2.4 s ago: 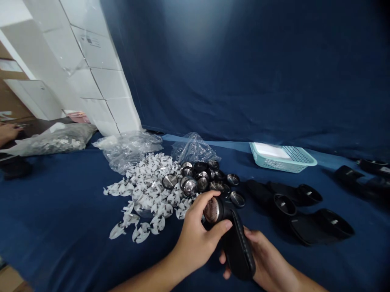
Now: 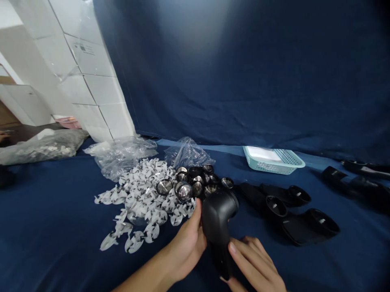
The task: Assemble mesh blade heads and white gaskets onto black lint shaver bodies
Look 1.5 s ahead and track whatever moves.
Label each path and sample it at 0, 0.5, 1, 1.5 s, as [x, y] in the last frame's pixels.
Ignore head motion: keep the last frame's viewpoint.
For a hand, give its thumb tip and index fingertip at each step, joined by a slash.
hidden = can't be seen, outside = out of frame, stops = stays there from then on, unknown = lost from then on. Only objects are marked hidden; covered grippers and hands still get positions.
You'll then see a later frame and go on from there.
black lint shaver with mesh head: [219, 227] [215, 220] [206, 218] [194, 212]
left hand: [199, 198]/[226, 213] [215, 218]/[214, 198] [195, 196]/[215, 206] [190, 191]/[212, 195]
right hand: [234, 271]/[234, 249] [237, 260]/[225, 248] [239, 270]/[230, 262] [237, 263]/[227, 255]

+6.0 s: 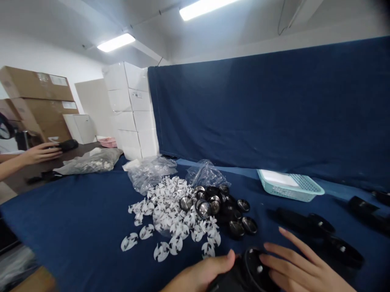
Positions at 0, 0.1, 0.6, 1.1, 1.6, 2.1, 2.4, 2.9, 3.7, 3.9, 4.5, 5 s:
black lint shaver body: [243, 274] [240, 264] [238, 254] [239, 254] [239, 254] [236, 254] [234, 260] [225, 249] [222, 238] [223, 240] [225, 247] [227, 250]
white plastic blade insert: hidden hidden hidden hidden hidden hidden hidden [198, 184] [223, 207] [223, 208] [226, 211] [230, 215]
left hand: [227, 236]/[254, 254] [226, 237]/[253, 264] [222, 235]/[251, 268] unknown
right hand: outside/[268, 284] [274, 251]/[258, 244] [191, 212]/[186, 208] [177, 215]/[172, 211] [177, 206]/[177, 206] [180, 194]/[180, 194] [179, 203]/[178, 198] [202, 183]/[198, 183] [228, 209]/[230, 212] [228, 209]/[231, 212] [235, 212]/[227, 214] [237, 210]/[229, 208]

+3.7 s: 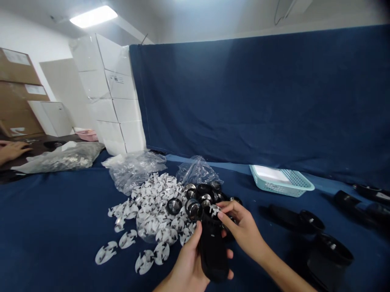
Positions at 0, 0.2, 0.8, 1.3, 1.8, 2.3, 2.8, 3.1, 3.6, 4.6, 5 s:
black lint shaver body: [213, 246] [214, 248] [216, 256] [219, 259] [207, 256] [207, 259] [206, 257] [205, 253] [209, 262] [210, 268] [210, 266]
white plastic blade insert: [214, 211] [215, 212] [218, 217] [223, 221] [215, 227] [216, 228] [214, 225] [210, 222] [216, 232] [219, 240] [219, 238]
round metal mesh head: [241, 226] [241, 226] [241, 226] [241, 226] [241, 226] [241, 226] [241, 226] [243, 225] [250, 213] [256, 266] [256, 267]
left hand: [201, 220]/[226, 230] [201, 221]/[227, 234] [200, 224]/[230, 240] [202, 227]/[234, 245] [197, 226]/[226, 237] [198, 228]/[225, 249] [196, 227]/[226, 238] [196, 224]/[225, 234] [198, 230]/[226, 250] [199, 236]/[226, 268] [198, 235]/[226, 263]
right hand: [220, 213]/[222, 216] [221, 213]/[223, 215] [228, 217]/[219, 220] [231, 216]/[221, 214] [235, 212]/[226, 203] [261, 202]/[242, 219] [270, 193]/[249, 203] [251, 237]/[240, 215] [253, 226]/[241, 204] outside/[230, 232] outside/[229, 236]

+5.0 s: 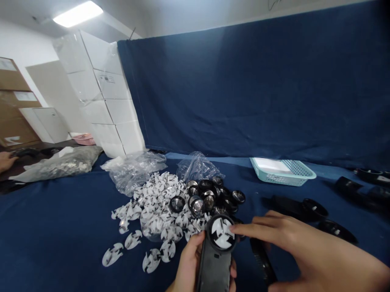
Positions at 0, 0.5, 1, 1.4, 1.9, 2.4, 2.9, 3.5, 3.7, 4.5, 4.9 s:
black lint shaver body: [216, 260] [217, 261] [219, 262] [221, 262] [223, 263] [224, 268] [224, 263] [226, 265] [227, 258] [227, 255] [223, 268]
round metal mesh head: [262, 260] [264, 261] [229, 234] [232, 235] [237, 242] [240, 244] [238, 232] [241, 237] [239, 228] [235, 228] [239, 242]
left hand: [203, 231]/[231, 256] [202, 230]/[231, 258] [206, 231]/[235, 261] [207, 230]/[240, 261] [210, 232]/[241, 260] [212, 231]/[240, 272] [215, 233]/[226, 231] [216, 236]/[227, 232] [222, 244]/[222, 223] [222, 247]/[218, 220] [210, 232]/[230, 240]
right hand: outside/[233, 231] outside/[239, 235] [240, 262]/[237, 240] [245, 255]/[218, 218] [253, 250]/[221, 226] [255, 245]/[219, 236] [240, 250]/[226, 215] [245, 252]/[228, 220] [236, 239]/[235, 222] [242, 246]/[225, 208] [252, 254]/[222, 237]

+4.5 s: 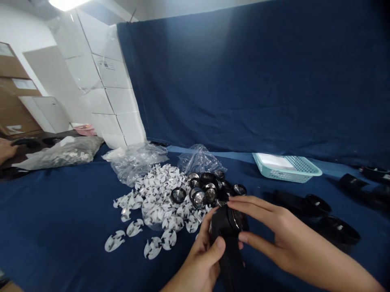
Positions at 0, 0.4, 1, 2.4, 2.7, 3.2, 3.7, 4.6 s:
black lint shaver body: [228, 245] [223, 257] [226, 235] [228, 236] [225, 228] [222, 231] [231, 245] [228, 217]
round metal mesh head: [238, 219] [242, 233] [244, 228] [243, 225] [239, 217] [240, 219] [244, 213] [251, 203]
left hand: [224, 238]/[220, 211] [211, 223]/[231, 231] [229, 250]/[218, 214] [230, 254]/[212, 215] [228, 245]/[210, 212] [228, 244]/[212, 209] [249, 286]/[231, 224] [231, 252]/[230, 225]
right hand: [245, 237]/[227, 199] [255, 245]/[225, 227] [239, 214]/[228, 203] [246, 237]/[232, 203] [242, 222]/[229, 202] [237, 230]/[228, 204] [247, 234]/[236, 223] [255, 191]/[243, 194]

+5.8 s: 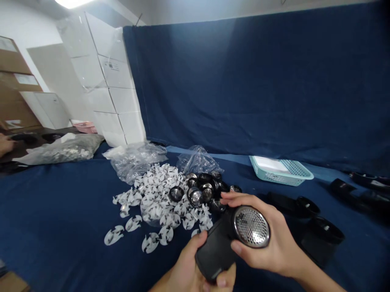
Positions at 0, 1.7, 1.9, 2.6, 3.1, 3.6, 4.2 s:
black lint shaver body: [321, 241] [321, 241] [321, 241] [283, 257] [232, 241] [242, 246] [256, 253]
white plastic blade insert: hidden hidden hidden hidden hidden [196, 207] [288, 223]
right hand: [233, 249]/[230, 205] [304, 216]/[305, 200] [301, 202]/[304, 189] [289, 248]/[271, 245] [206, 201]/[197, 190] [197, 219]/[193, 203] [283, 227]/[285, 216]

